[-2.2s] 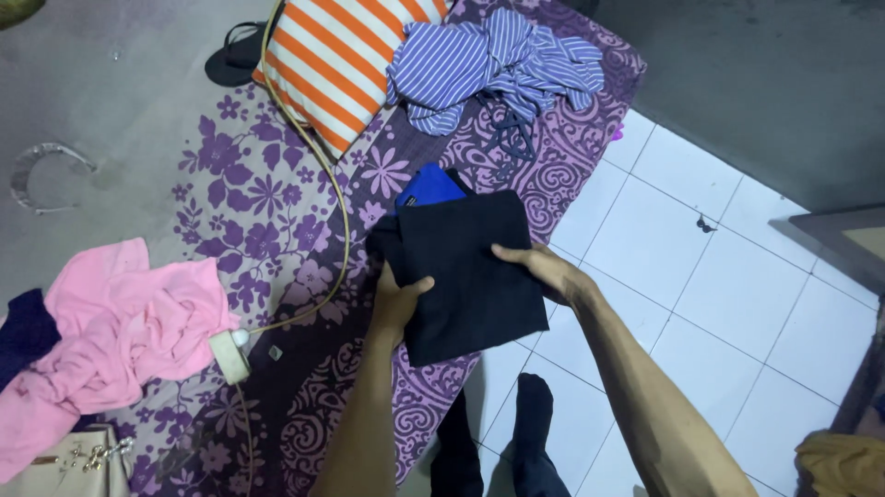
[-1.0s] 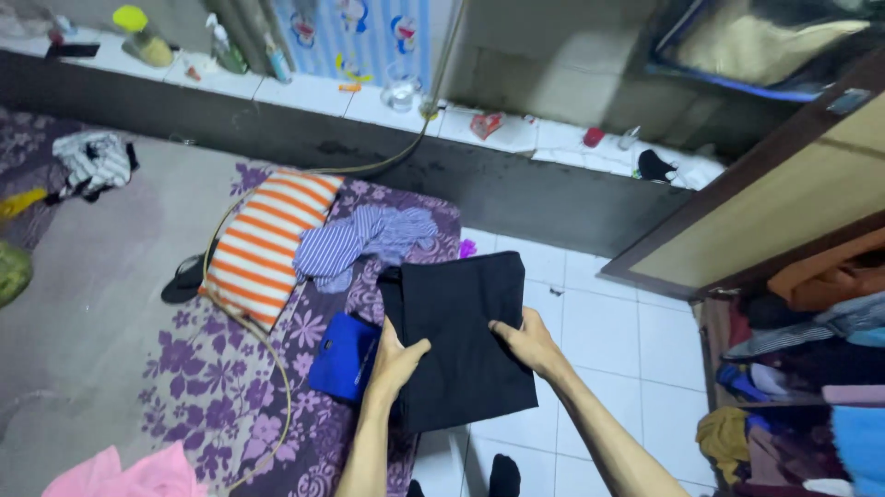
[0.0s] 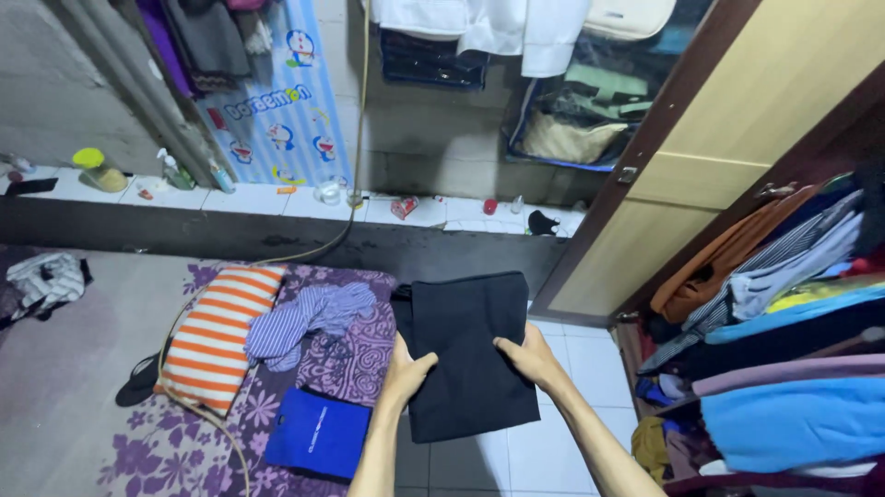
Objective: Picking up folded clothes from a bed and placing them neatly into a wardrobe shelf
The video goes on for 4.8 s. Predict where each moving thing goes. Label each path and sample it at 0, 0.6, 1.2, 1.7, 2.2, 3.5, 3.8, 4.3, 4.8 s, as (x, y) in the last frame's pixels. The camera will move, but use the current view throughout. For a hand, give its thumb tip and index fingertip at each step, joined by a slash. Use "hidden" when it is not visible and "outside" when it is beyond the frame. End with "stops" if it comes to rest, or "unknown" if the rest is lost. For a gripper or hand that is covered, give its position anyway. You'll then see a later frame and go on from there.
folded black garment: (469, 355) (529, 333) (562, 310) (575, 285) (592, 284) (711, 282) (725, 274) (728, 251) (730, 241)
left hand: (433, 358)/(415, 317) (503, 334)/(481, 285) (542, 294)/(522, 259) (562, 257)/(544, 220) (582, 255)/(574, 217) (702, 249)/(693, 209) (719, 240)/(713, 202) (722, 218)/(725, 185) (728, 208)/(739, 179)
right hand: (499, 341)/(496, 328) (558, 316)/(559, 306) (594, 302)/(597, 296) (609, 282)/(617, 277) (625, 286)/(635, 284) (746, 293)/(757, 291) (760, 287)/(770, 286) (762, 268)/(777, 269) (761, 259)/(774, 262)

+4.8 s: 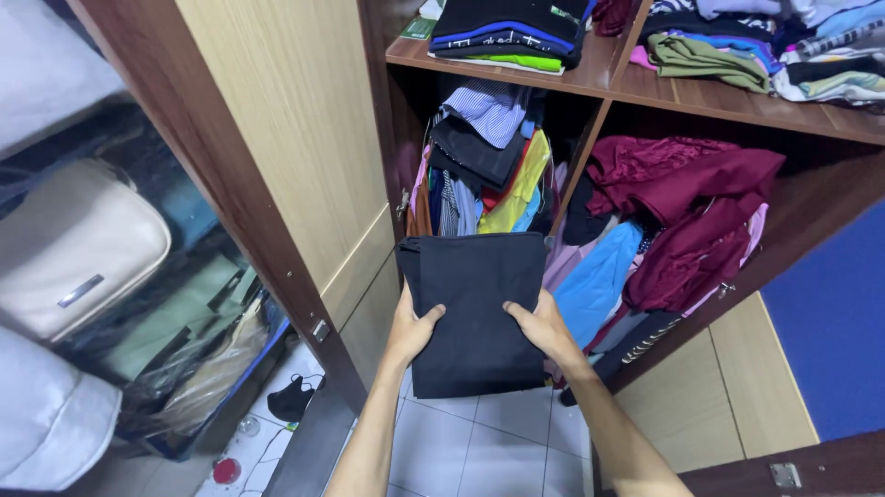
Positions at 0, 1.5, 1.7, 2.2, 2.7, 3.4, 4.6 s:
folded black garment: (476, 313) (518, 124) (519, 93) outside outside outside outside
left hand: (451, 303)/(415, 263) (480, 110)/(447, 49) (475, 81)/(448, 24) outside outside outside outside
right hand: (503, 301)/(504, 288) (561, 127)/(572, 113) (560, 99)/(575, 86) (570, 3)/outside outside outside outside

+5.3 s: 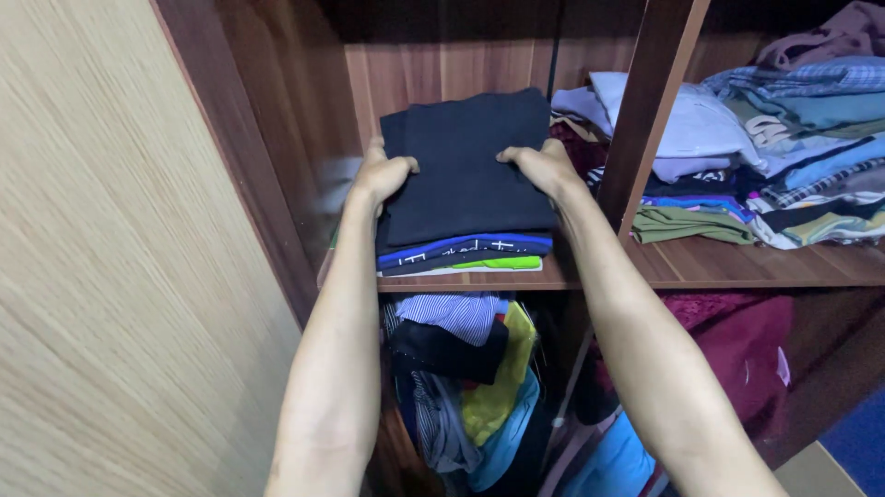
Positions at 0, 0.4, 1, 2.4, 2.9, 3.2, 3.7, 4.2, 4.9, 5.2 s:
folded black garment: (465, 168) (467, 166) (468, 177) (458, 168) (462, 174) (461, 173) (460, 181) (460, 168) (455, 147) (455, 155)
left hand: (430, 168)/(403, 140) (406, 121)/(404, 128) (427, 152)/(413, 142) (388, 135)/(376, 118) (385, 116)/(381, 113) (402, 112)/(401, 93) (377, 139)/(410, 125) (392, 114)/(401, 113) (391, 110)/(386, 98) (394, 141)/(385, 132)
right hand: (486, 159)/(508, 155) (477, 151)/(504, 152) (490, 173)/(513, 164) (515, 126)/(512, 120) (525, 137)/(515, 137) (506, 144)/(509, 148) (519, 129)/(509, 124) (496, 131)/(514, 116) (500, 162)/(521, 133) (498, 167)/(510, 126)

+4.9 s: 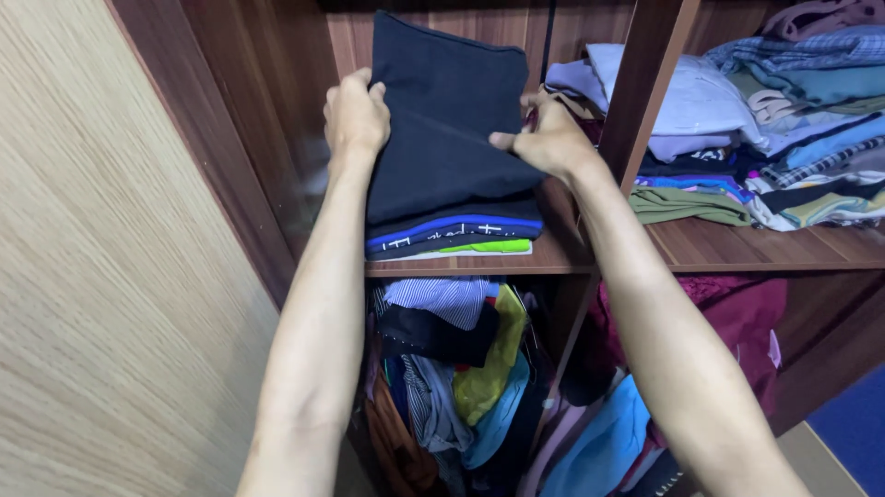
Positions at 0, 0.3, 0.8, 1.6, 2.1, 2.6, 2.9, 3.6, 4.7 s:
folded black garment: (448, 124) (448, 133) (448, 130) (446, 133) (445, 137) (447, 146) (445, 152) (446, 154) (444, 145)
left hand: (378, 84)/(373, 71) (383, 118)/(374, 109) (403, 154)/(380, 144) (449, 144)/(429, 119) (449, 152)/(410, 122) (448, 137)/(426, 103) (445, 133)/(425, 112) (439, 136)/(419, 120) (402, 173)/(380, 151)
right hand: (496, 140)/(519, 109) (494, 146)/(507, 102) (483, 143)/(510, 125) (467, 131)/(477, 102) (462, 117)/(476, 125) (461, 144)/(475, 104) (441, 132)/(475, 122) (449, 152)/(462, 145) (512, 179)/(515, 166)

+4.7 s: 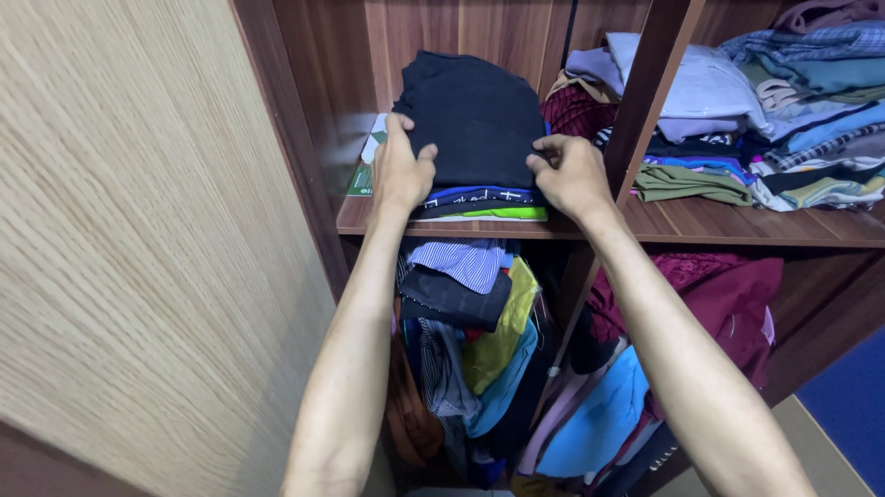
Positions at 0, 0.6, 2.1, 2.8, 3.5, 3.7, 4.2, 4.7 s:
folded black garment: (470, 121) (469, 123) (468, 125) (466, 128) (482, 140) stops
left hand: (430, 146)/(410, 125) (425, 147)/(409, 125) (457, 135)/(446, 124) (443, 162)/(436, 147) (448, 191)/(427, 171) (453, 207)/(429, 180) (459, 257)/(424, 222) (463, 323)/(424, 293)
right hand: (530, 157)/(533, 146) (521, 140)/(519, 128) (487, 134)/(507, 128) (505, 158)/(514, 142) (526, 181)/(538, 160) (529, 202)/(544, 168) (537, 243)/(549, 206) (537, 289)/(538, 260)

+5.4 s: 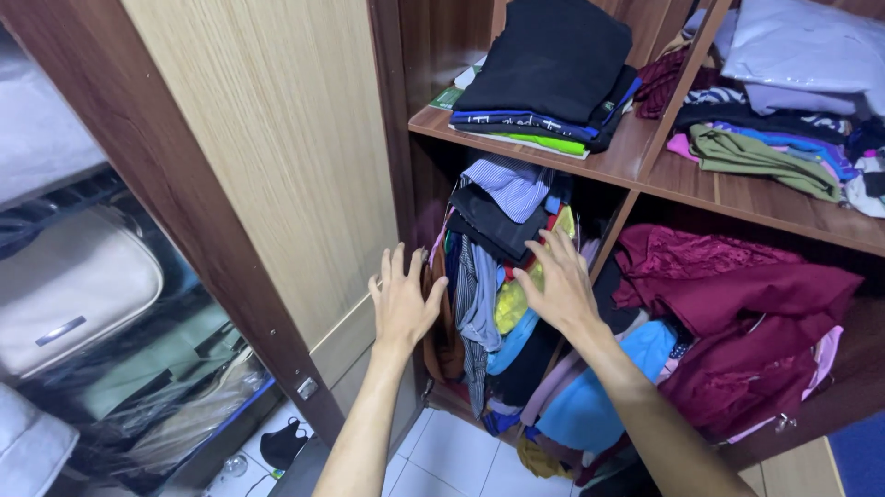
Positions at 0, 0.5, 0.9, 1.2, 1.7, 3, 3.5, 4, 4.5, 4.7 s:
left hand: (446, 278)/(421, 252) (426, 330)/(403, 303) (410, 368)/(386, 337) (401, 392)/(377, 358) (397, 395)/(369, 368) (351, 496)/(308, 487) outside outside outside outside
right hand: (515, 272)/(526, 245) (500, 320)/(510, 289) (492, 360)/(506, 328) (485, 382)/(498, 347) (479, 384)/(489, 346) (416, 428)/(406, 392) outside/(356, 460) outside outside outside

